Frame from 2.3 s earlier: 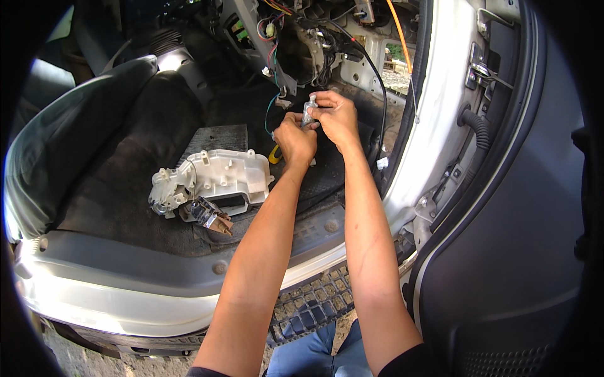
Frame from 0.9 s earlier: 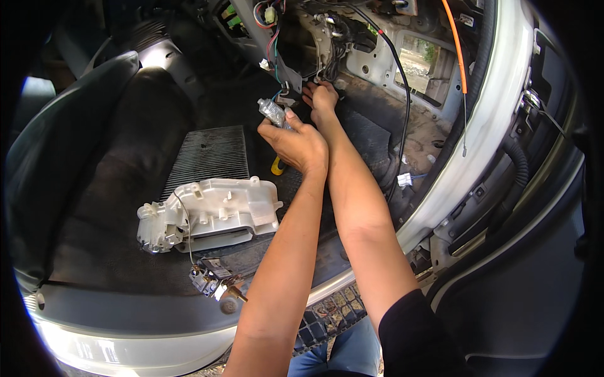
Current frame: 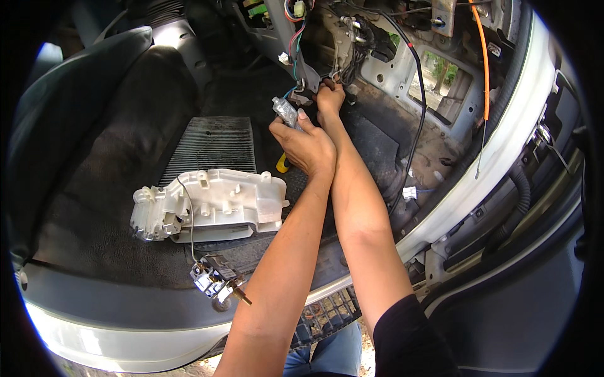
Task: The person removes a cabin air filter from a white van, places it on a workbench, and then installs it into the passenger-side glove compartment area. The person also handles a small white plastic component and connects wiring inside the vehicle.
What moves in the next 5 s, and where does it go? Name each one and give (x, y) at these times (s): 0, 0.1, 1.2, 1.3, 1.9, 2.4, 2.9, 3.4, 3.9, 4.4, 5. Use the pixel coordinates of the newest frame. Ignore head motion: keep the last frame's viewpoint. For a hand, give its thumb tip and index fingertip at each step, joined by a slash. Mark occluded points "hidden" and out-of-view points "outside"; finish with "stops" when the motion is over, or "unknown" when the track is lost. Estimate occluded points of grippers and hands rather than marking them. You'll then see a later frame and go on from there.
left hand: (302, 113)/(286, 119) (302, 113)/(285, 119) (300, 113)/(282, 120) (301, 113)/(284, 120) (300, 114)/(283, 120) (300, 113)/(284, 120) (299, 113)/(283, 120) (299, 112)/(281, 118) (298, 110)/(280, 118) (294, 111)/(276, 119) (293, 111)/(273, 117)
right hand: (322, 85)/(324, 79) (322, 86)/(326, 79) (312, 98)/(328, 82) (315, 91)/(329, 79) (318, 85)/(334, 73) (318, 85)/(332, 73) (307, 100)/(336, 73) (306, 101)/(333, 77) (316, 88)/(323, 75) (306, 92)/(318, 76) (284, 102)/(287, 80)

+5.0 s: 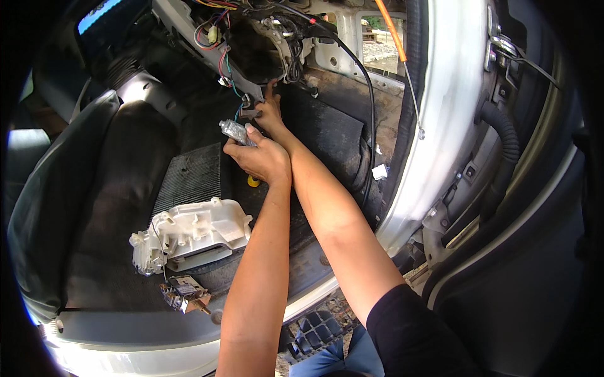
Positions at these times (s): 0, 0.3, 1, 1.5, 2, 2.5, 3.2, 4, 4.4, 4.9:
right hand: (254, 116)/(249, 94) (251, 111)/(250, 85) (263, 105)/(264, 84) (262, 106)/(261, 84) (260, 111)/(256, 80) (268, 104)/(271, 78) (257, 109)/(272, 83) (252, 111)/(256, 86) (254, 109)/(257, 84) (275, 93)/(292, 71)

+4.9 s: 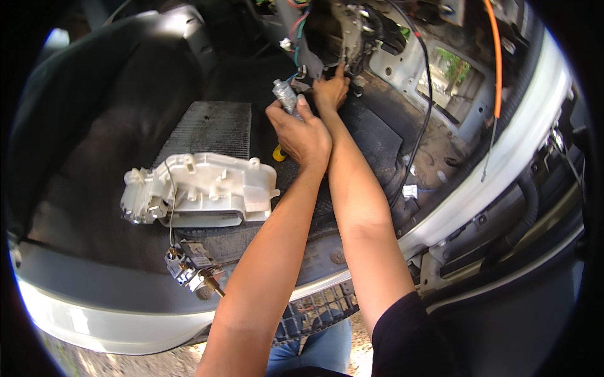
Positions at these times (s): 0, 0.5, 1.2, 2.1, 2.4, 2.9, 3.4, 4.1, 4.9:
right hand: (321, 77)/(344, 63) (320, 79)/(341, 62) (301, 89)/(319, 67) (340, 73)/(345, 61) (339, 72)/(343, 61) (339, 74)/(342, 64) (337, 71)/(343, 61) (334, 69)/(346, 59) (328, 68)/(344, 58)

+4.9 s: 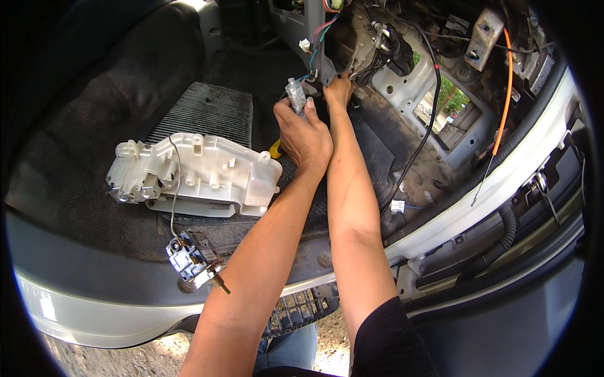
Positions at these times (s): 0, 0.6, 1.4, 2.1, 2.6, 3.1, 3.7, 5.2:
right hand: (332, 74)/(348, 68) (333, 78)/(355, 69) (347, 78)/(343, 74) (352, 78)/(348, 77) (359, 86)/(352, 75) (358, 85)/(349, 74) (350, 77)/(346, 70) (338, 81)/(343, 74)

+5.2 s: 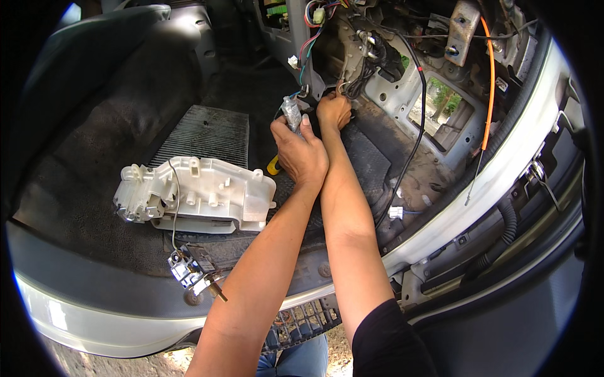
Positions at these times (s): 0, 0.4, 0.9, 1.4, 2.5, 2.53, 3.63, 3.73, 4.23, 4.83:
right hand: (332, 94)/(336, 86) (328, 94)/(333, 86) (315, 96)/(326, 87) (294, 100)/(305, 95) (333, 88)/(331, 82) (334, 89)/(330, 82) (342, 106)/(340, 87) (339, 104)/(337, 86) (337, 103)/(335, 85) (333, 102)/(332, 77)

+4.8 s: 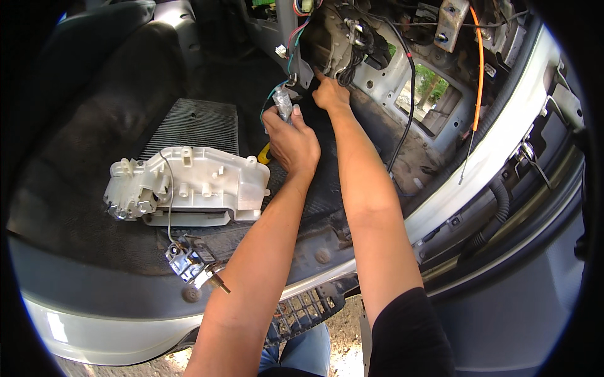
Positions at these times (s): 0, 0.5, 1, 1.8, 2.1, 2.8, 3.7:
crumpled silver squeeze tube: (283, 104) (282, 103) (290, 96) (323, 143) (316, 133) (326, 148) (324, 155)
small white tube cap: hidden hidden hidden hidden (335, 134) (350, 126) (344, 137)
left hand: (297, 109)/(279, 111) (296, 108)/(277, 110) (308, 94)/(286, 98) (339, 154)/(316, 145) (329, 145)/(308, 138) (335, 162)/(321, 154) (334, 167)/(324, 166)
right hand: (319, 91)/(318, 66) (318, 84)/(323, 68) (352, 132)/(354, 120) (307, 159)/(307, 152) (339, 132)/(343, 120) (357, 130)/(358, 113) (347, 134)/(349, 115)

